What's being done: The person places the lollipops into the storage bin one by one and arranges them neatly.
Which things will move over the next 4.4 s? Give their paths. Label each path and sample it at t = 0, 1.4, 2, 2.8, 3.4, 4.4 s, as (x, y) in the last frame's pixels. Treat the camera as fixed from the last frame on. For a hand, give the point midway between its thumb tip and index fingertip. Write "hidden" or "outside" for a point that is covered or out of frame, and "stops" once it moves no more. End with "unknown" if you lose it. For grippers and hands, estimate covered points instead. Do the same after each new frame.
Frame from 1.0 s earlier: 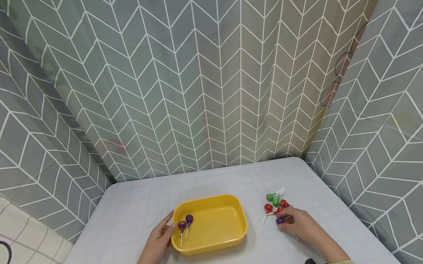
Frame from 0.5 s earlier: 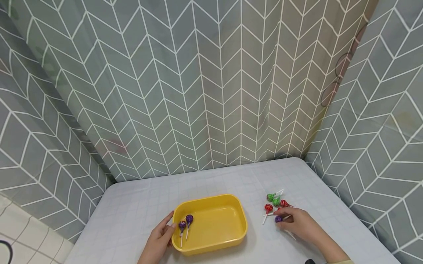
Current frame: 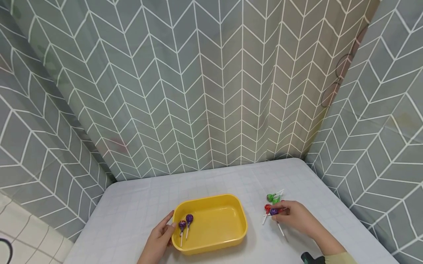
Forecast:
purple lollipop: (275, 215) (241, 201) (226, 200) (209, 200) (199, 206) (194, 219)
right hand: (271, 216) (237, 201) (224, 200) (206, 200) (197, 207) (193, 219)

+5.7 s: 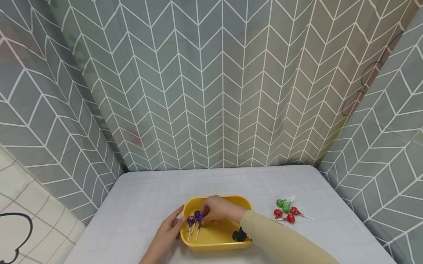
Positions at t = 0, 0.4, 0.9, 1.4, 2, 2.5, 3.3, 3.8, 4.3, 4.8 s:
right hand: (200, 223) (201, 222) (201, 218) (203, 210) (219, 204) (240, 199) (276, 208) (292, 214) (293, 217) (292, 219)

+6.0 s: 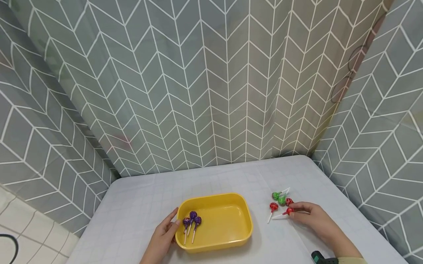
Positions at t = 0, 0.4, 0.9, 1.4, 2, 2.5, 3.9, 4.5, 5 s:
red lollipop: (288, 212) (290, 210) (291, 211) (288, 210) (283, 206) (278, 201) (252, 196) (237, 196) (226, 195)
right hand: (289, 212) (290, 209) (288, 209) (286, 208) (281, 204) (275, 200) (251, 195) (236, 195) (224, 195)

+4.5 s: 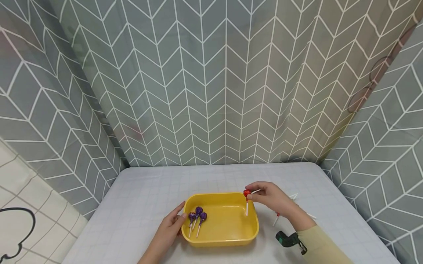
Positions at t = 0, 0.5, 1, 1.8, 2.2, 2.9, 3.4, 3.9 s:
red lollipop: (247, 196) (236, 194) (223, 195) (209, 201) (208, 206) (209, 215) stops
right hand: (246, 195) (234, 194) (222, 195) (206, 203) (205, 207) (208, 216) stops

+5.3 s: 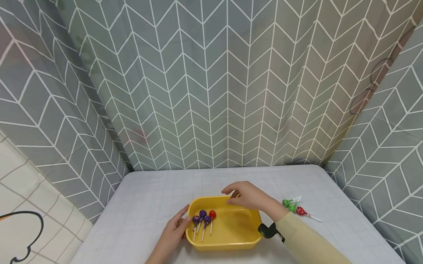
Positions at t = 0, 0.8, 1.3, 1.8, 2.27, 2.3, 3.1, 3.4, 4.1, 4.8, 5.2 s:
right hand: (223, 200) (255, 198) (271, 202) (281, 205) (282, 209) (282, 209) (280, 213) (280, 213) (278, 217) (278, 215) (277, 209)

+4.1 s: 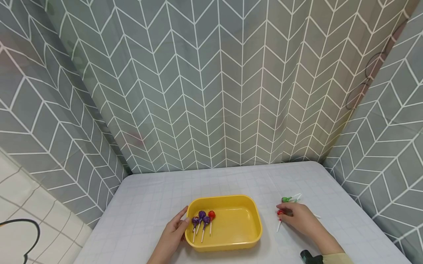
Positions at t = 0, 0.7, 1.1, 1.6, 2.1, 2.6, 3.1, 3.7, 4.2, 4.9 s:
red lollipop: (280, 216) (279, 214) (278, 209) (273, 202) (271, 203) (268, 204) (262, 199) (241, 199) (230, 202) (224, 205)
right hand: (277, 216) (277, 213) (276, 207) (271, 201) (268, 201) (265, 202) (260, 199) (239, 198) (227, 202) (221, 205)

